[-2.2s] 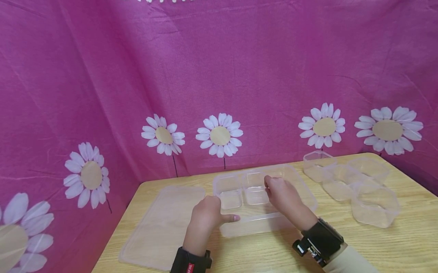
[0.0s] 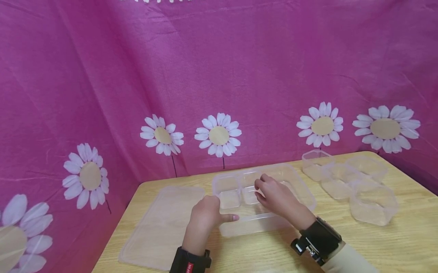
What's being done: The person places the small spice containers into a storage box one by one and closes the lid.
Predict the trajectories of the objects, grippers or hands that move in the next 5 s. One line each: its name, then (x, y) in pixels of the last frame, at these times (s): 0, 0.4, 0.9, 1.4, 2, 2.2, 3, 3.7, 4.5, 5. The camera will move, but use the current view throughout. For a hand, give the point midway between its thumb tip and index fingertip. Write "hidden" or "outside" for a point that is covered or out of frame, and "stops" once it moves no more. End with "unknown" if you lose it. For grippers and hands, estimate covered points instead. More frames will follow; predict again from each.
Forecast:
small clear spice container: (338, 181) (338, 181) (338, 181) (338, 181) (331, 186) (330, 186) (328, 185) (328, 184) (327, 172) (322, 164)
right hand: (258, 189) (263, 182) (291, 175) (329, 174) (326, 185) (319, 179) (321, 178) (318, 176) (320, 163) (315, 157)

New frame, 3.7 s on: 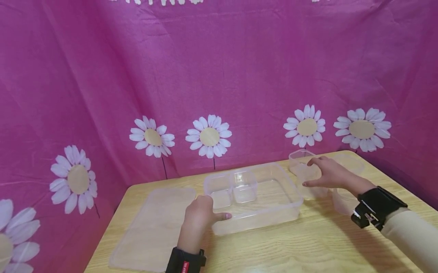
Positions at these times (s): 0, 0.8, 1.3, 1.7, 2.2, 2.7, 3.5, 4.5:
small clear spice container: (313, 180) (312, 169) (308, 162) (301, 162) (292, 163) (280, 164) (268, 168) (264, 176)
right hand: (304, 174) (305, 161) (302, 156) (295, 156) (287, 156) (276, 158) (266, 161) (262, 169)

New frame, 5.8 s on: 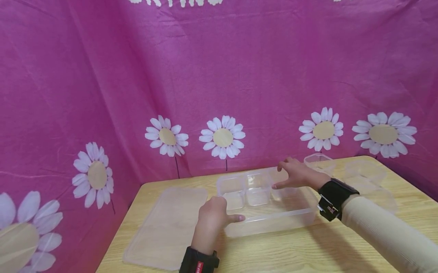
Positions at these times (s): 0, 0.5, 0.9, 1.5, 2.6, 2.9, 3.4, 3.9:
right hand: (276, 178) (276, 182) (278, 186) (282, 186) (278, 187) stops

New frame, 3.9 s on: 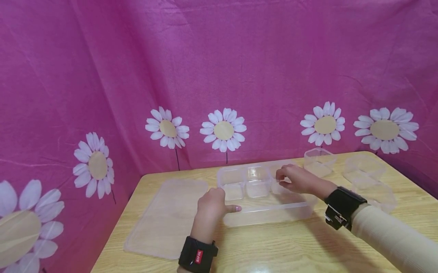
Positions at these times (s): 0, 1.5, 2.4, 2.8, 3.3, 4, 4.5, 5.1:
small clear spice container: (320, 162) (319, 162) (319, 161) (318, 163) (318, 169) (317, 174) (317, 174) (320, 164)
right hand: (278, 181) (309, 161) (319, 166) (319, 167) (326, 172) (329, 176) (329, 176) (331, 167)

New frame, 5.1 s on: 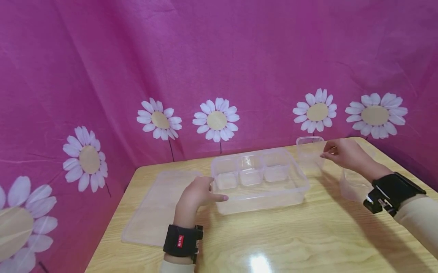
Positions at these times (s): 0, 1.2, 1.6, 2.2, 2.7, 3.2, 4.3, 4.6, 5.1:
small clear spice container: (311, 152) (297, 140) (289, 141) (275, 147) (263, 153) (254, 158) (241, 169) (239, 172) (237, 178)
left hand: (224, 188) (233, 189) (234, 189) (232, 189) (233, 187) stops
right hand: (321, 155) (308, 142) (300, 144) (288, 150) (277, 155) (268, 159) (256, 170) (254, 173) (253, 178)

